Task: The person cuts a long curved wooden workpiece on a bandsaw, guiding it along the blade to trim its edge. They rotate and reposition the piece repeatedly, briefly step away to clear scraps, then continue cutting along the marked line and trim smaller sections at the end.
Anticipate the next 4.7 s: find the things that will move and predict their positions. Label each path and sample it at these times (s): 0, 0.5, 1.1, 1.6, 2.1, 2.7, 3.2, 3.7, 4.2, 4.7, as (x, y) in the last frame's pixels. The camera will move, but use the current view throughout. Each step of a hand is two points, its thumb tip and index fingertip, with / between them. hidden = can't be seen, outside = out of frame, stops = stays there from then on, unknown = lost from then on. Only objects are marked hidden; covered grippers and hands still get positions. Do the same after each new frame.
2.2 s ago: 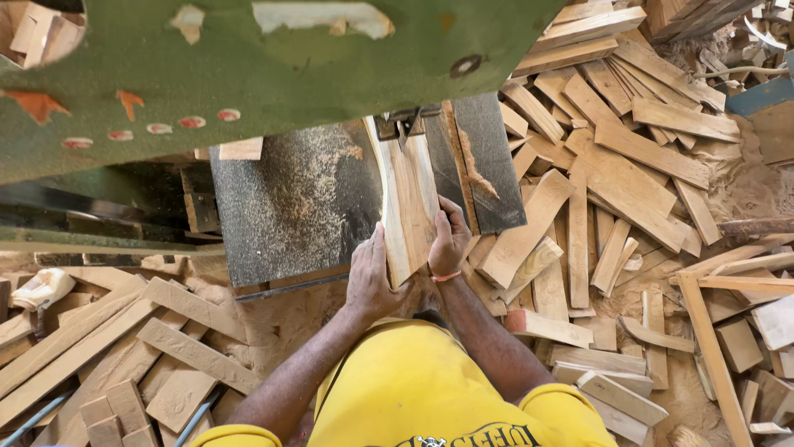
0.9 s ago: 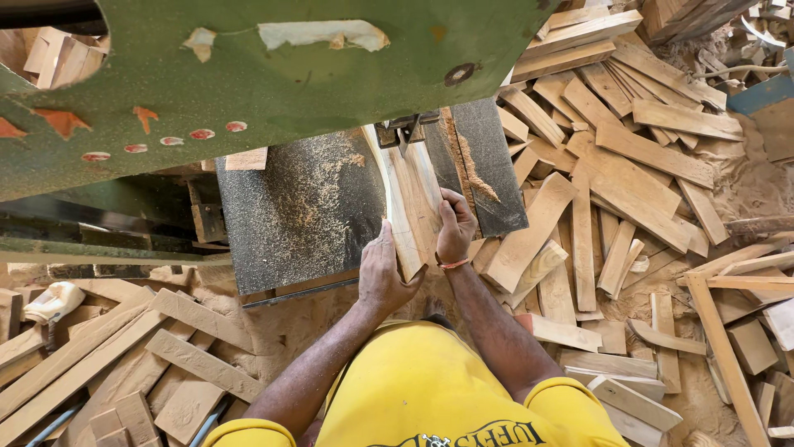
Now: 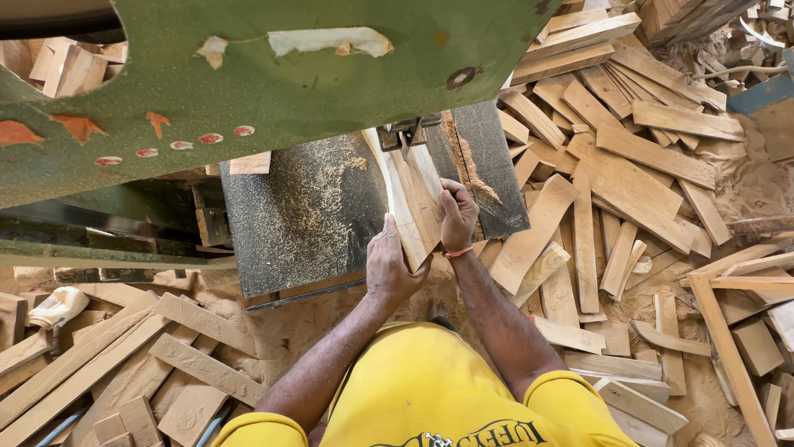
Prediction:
left hand: (428, 257)/(385, 216) (432, 263)/(388, 221) (433, 251)/(386, 213) (431, 245)/(384, 206) (435, 237)/(386, 200) (434, 231)/(385, 194) (430, 223)/(382, 188) (431, 216)/(382, 182) (430, 210)/(380, 177) (429, 198)/(375, 171)
right hand: (444, 185)/(438, 176) (449, 193)/(443, 185) (445, 182)/(438, 174) (443, 174)/(438, 166) (444, 166)/(437, 158) (442, 159)/(435, 150) (439, 151)/(431, 143) (435, 141)/(429, 130) (430, 131)/(423, 122) (423, 120)/(415, 121)

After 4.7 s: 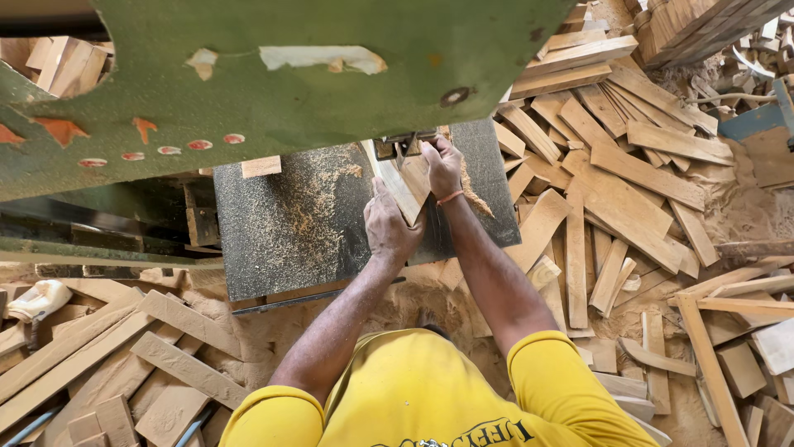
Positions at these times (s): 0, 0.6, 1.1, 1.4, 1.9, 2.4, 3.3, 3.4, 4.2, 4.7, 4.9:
long curved wooden workpiece: (401, 174) (393, 176) (394, 177) (392, 172) (392, 173) (389, 167) (397, 177) (406, 183) (422, 174) (437, 221) (449, 233)
left hand: (423, 207)/(370, 178) (420, 206)/(366, 179) (419, 201)/(363, 178) (419, 191)/(361, 174) (421, 201)/(366, 182) (416, 193)/(359, 171) (440, 286)/(398, 241) (445, 305)/(405, 252) (448, 329)/(437, 294) (431, 272)/(408, 252) (442, 266)/(431, 255)
right hand: (420, 130)/(413, 131) (412, 133)/(404, 131) (407, 130)/(402, 135) (402, 122)/(395, 130) (408, 132)/(398, 130) (401, 121)/(393, 127) (451, 211)/(447, 202) (460, 223)/(456, 213) (491, 251)/(487, 230) (484, 310)/(488, 285) (517, 330)/(518, 299)

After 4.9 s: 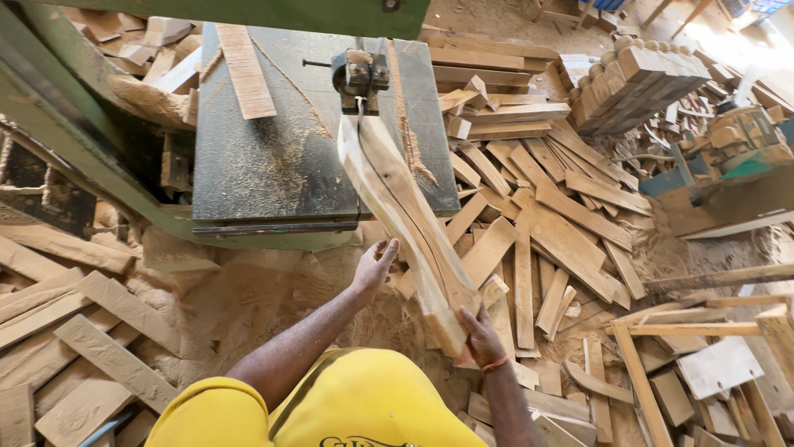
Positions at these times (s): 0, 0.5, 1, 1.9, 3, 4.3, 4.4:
long curved wooden workpiece: (404, 221) (421, 230) (451, 238) (429, 180) (441, 156) stops
left hand: (395, 242)/(387, 242) (426, 232)/(420, 240) (445, 238)/(432, 232) (337, 218)/(325, 210) (331, 164)/(317, 156) (328, 154)/(314, 150) (327, 153)/(313, 148)
right hand: (460, 309)/(463, 288) (510, 303)/(505, 286) (490, 331)/(480, 323) (409, 249)/(439, 210) (401, 202)/(407, 153) (396, 197)/(402, 146) (396, 196)/(401, 146)

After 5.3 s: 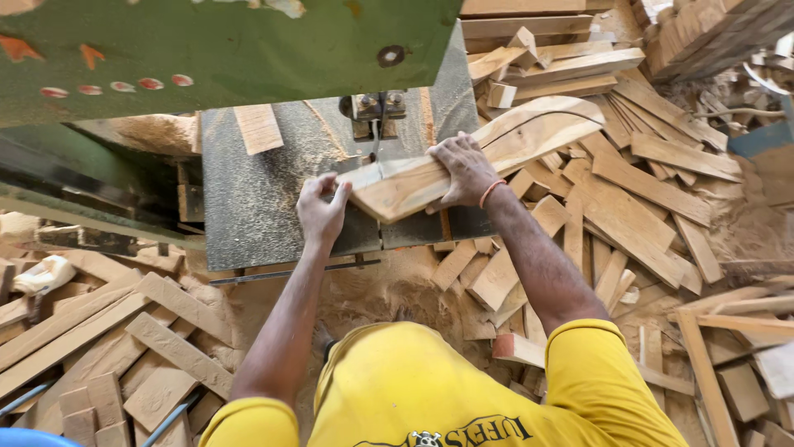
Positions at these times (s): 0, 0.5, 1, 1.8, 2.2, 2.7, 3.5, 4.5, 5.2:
long curved wooden workpiece: (471, 149) (465, 168) (459, 178) (403, 170) (383, 208) (371, 259) (356, 293) (279, 393) (386, 332)
wide wooden offcut with angled end: hidden (499, 173) (486, 187) (485, 213) (492, 183) (480, 134) (494, 186) (248, 169) (262, 177)
left hand: (347, 182)/(335, 175) (375, 274)/(360, 280) (430, 236)/(413, 225) (385, 269)/(372, 263) (371, 324)/(354, 308) (338, 383)/(326, 358) (297, 431)/(280, 411) outside (312, 382)/(313, 361)
right hand: (430, 217)/(428, 152) (421, 222)/(430, 191) (423, 265)/(458, 239) (522, 301)/(515, 284) (542, 255)/(522, 243) (486, 206)/(524, 185) (506, 259)/(531, 234) (291, 247)/(308, 224) (412, 301)/(409, 307)

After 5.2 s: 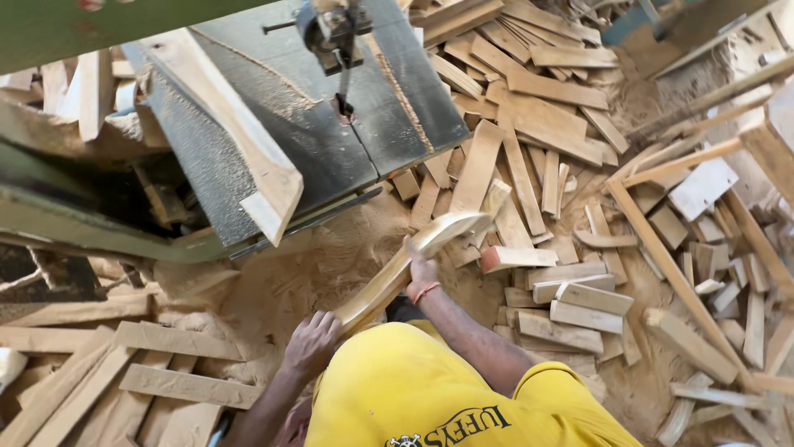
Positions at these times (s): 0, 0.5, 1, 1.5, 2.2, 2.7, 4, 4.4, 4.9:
long curved wooden workpiece: (395, 271) (472, 183) (426, 109) (426, 95) (404, 50) (402, 47) (397, 39) stops
left hand: (345, 339)/(339, 322) (371, 270)/(370, 265) (349, 165)/(324, 151) (352, 165)/(342, 158) (329, 121)/(325, 121) (330, 118)/(325, 119) (322, 116)/(316, 117) stops
right hand: (408, 235)/(405, 246) (464, 199)/(465, 170) (428, 120)/(415, 116) (389, 175)/(387, 133) (370, 133)/(372, 98) (370, 131)/(370, 96) (365, 128)/(364, 94) stops

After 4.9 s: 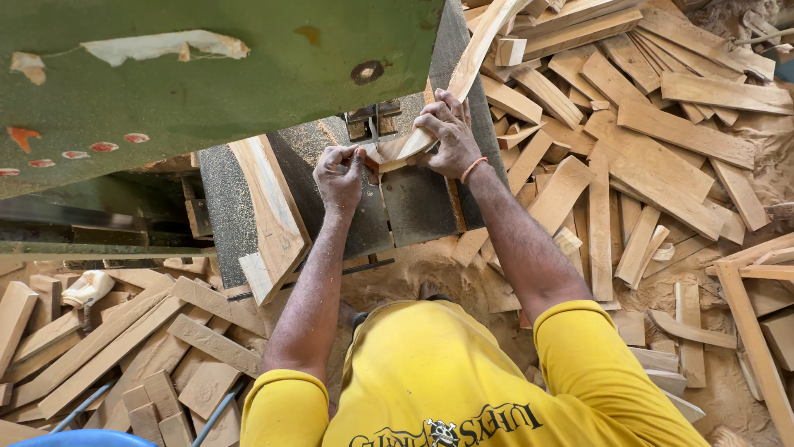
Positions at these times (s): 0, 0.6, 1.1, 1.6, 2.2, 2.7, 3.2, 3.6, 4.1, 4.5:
long curved wooden workpiece: (462, 78) (461, 74) (461, 66) (465, 53) (467, 80) (491, 125) (440, 167) (441, 265) outside hidden
left hand: (364, 148)/(358, 148) (360, 141)/(355, 147) (360, 133)/(352, 133) (356, 122)/(346, 121) (378, 301)/(379, 292) (378, 311)/(380, 306) (364, 316)/(363, 307) (366, 337)/(358, 324) (403, 326)/(399, 310) (405, 330)/(403, 318)
right hand: (407, 165)/(415, 129) (405, 159)/(412, 123) (401, 156)/(408, 118) (409, 145)/(402, 110) (438, 192)/(435, 160) (476, 202)/(504, 191) (440, 291)/(465, 271) (452, 377)/(451, 345) outside/(514, 443) outside

